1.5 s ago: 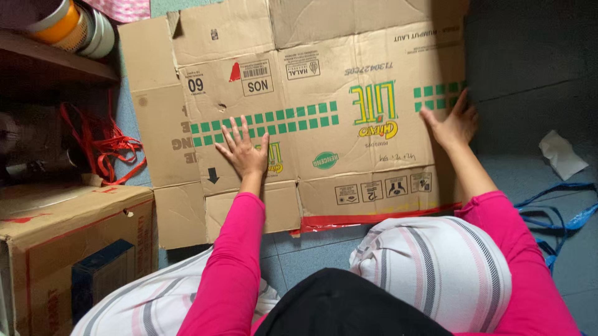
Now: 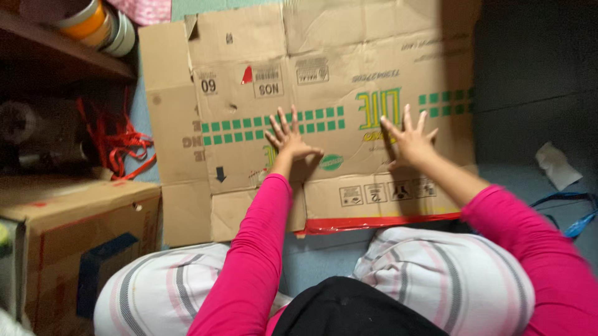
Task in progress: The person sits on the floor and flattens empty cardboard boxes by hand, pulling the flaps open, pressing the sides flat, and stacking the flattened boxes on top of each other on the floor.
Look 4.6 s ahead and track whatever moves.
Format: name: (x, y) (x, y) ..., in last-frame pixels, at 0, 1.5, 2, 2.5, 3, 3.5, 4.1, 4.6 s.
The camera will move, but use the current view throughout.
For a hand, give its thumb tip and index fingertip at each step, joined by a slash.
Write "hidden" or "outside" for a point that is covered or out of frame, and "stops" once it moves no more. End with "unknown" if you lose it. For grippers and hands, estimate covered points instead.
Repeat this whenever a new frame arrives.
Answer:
left hand: (324, 153)/(291, 101) (399, 35)/(391, 11) outside outside outside (390, 1)/(350, 2) outside (319, 87)/(239, 59)
right hand: (387, 171)/(380, 116) (502, 48)/(506, 29) outside outside outside outside outside (439, 11)/outside

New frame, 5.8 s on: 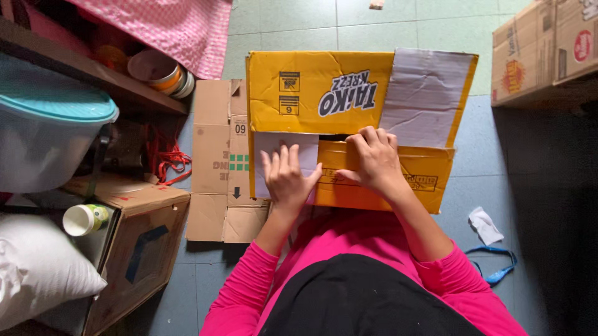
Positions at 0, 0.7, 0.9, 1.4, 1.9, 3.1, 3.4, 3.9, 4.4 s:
yellow Taiko chips cardboard box: (355, 129) (361, 139) (358, 141) (355, 138) (354, 140) (364, 137) (358, 128) (349, 135) (352, 134)
left hand: (319, 164)/(294, 142) (331, 164)/(336, 121) (334, 151)/(333, 118) (332, 147)/(332, 118) (368, 187)/(363, 159) (359, 193)/(360, 172) (359, 190)/(359, 168) (349, 184)/(345, 163) (351, 172)/(352, 147)
right hand: (338, 172)/(351, 141) (349, 189)/(356, 174) (349, 183)/(355, 171) (375, 155)/(412, 134) (375, 150)/(436, 118) (487, 168)/(492, 123) (438, 164)/(474, 149) (482, 188)/(508, 161) (358, 162)/(364, 129)

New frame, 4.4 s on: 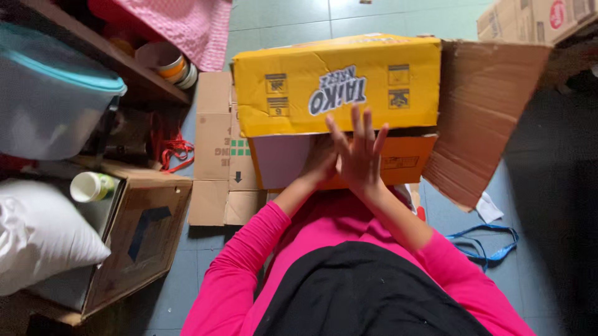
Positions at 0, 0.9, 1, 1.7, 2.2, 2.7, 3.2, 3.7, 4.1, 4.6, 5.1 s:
yellow Taiko chips cardboard box: (346, 114) (343, 100) (342, 101) (346, 97) (344, 98) (339, 100) (335, 93) (339, 95) (338, 73) (329, 80) (332, 83)
left hand: (347, 155)/(347, 130) (306, 165)/(279, 132) (304, 166)/(279, 134) (309, 147)/(283, 117) (310, 144)/(284, 112) (187, 135)/(183, 121) (251, 115)/(201, 97) (251, 118)/(245, 104) (251, 110)/(233, 84) (266, 130)/(227, 102) (300, 147)/(284, 100)
right hand: (352, 137)/(356, 102) (378, 23)/(380, 12) (357, 17)/outside (346, 49)/(355, 23) (340, 148)/(350, 115) (341, 147)/(351, 117) (396, 118)/(409, 97) (422, 104)/(425, 108) (361, 115)/(384, 74) (370, 158)/(382, 156) (350, 170)/(355, 141)

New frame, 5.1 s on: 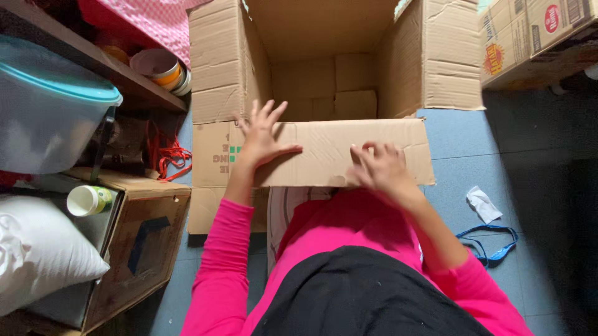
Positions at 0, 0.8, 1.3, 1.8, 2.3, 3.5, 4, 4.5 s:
yellow Taiko chips cardboard box: (332, 89) (328, 59) (373, 54) (349, 35) (354, 60) (353, 59) (334, 72) (334, 71)
left hand: (300, 153)/(283, 106) (315, 119)/(320, 109) (290, 46)/(280, 41) (243, 52)/(267, 30) (327, 95)/(342, 88) (281, 46)/(255, 42) (275, 119)/(248, 121) (280, 119)/(254, 98)
right hand: (352, 175)/(356, 146) (364, 129)/(389, 99) (392, 109)/(443, 87) (433, 100)/(487, 61) (411, 92)/(457, 39) (383, 124)/(391, 96) (373, 100)/(382, 77) (381, 125)/(382, 127)

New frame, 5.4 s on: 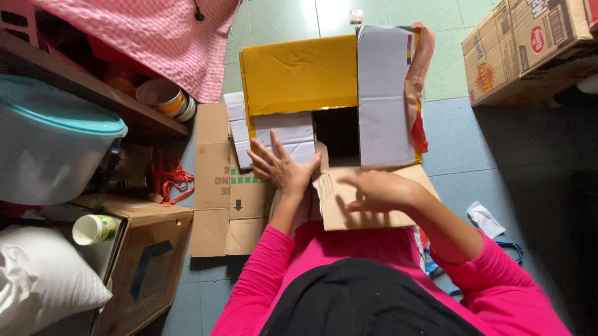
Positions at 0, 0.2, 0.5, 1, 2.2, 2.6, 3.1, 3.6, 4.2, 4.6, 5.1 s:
yellow Taiko chips cardboard box: (332, 117) (334, 121) (336, 123) (342, 121) (361, 129) (356, 110) (359, 109) (344, 106) (339, 95) (338, 104) (331, 99)
left hand: (319, 156)/(270, 130) (320, 164)/(271, 138) (321, 160)/(273, 135) (319, 162)/(272, 138) (325, 171)/(281, 145) (323, 175)/(281, 145) (304, 157)/(269, 129) (195, 139)/(192, 134) (250, 119)/(248, 110) (265, 128)/(231, 104) (252, 120)/(199, 120)
right hand: (354, 201)/(346, 166) (349, 142)/(368, 102) (384, 143)/(401, 102) (469, 110)/(479, 102) (356, 145)/(366, 110) (335, 71)/(347, 4) (337, 103)/(350, 59) (335, 123)/(345, 95) (310, 149)/(306, 125) (326, 174)/(307, 171) (443, 86)/(515, 61)

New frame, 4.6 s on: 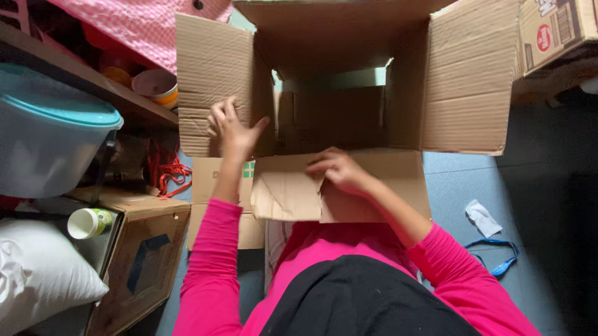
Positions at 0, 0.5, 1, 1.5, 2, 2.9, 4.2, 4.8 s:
yellow Taiko chips cardboard box: (341, 98) (333, 92) (337, 75) (364, 82) (360, 111) (349, 117) (338, 169) (347, 168)
left hand: (266, 121)/(231, 96) (253, 113)/(198, 112) (221, 102)/(214, 97) (240, 104)/(237, 94) (210, 149)/(221, 146) (233, 168)/(231, 142) (258, 170)/(254, 149) (255, 145)/(258, 133)
right hand: (327, 170)/(309, 166) (450, 81)/(526, 57) (470, 67)/(480, 65) (507, 50)/(518, 44) (458, 134)/(467, 123) (496, 124)/(493, 119) (427, 193)/(446, 203) (427, 193)/(447, 201)

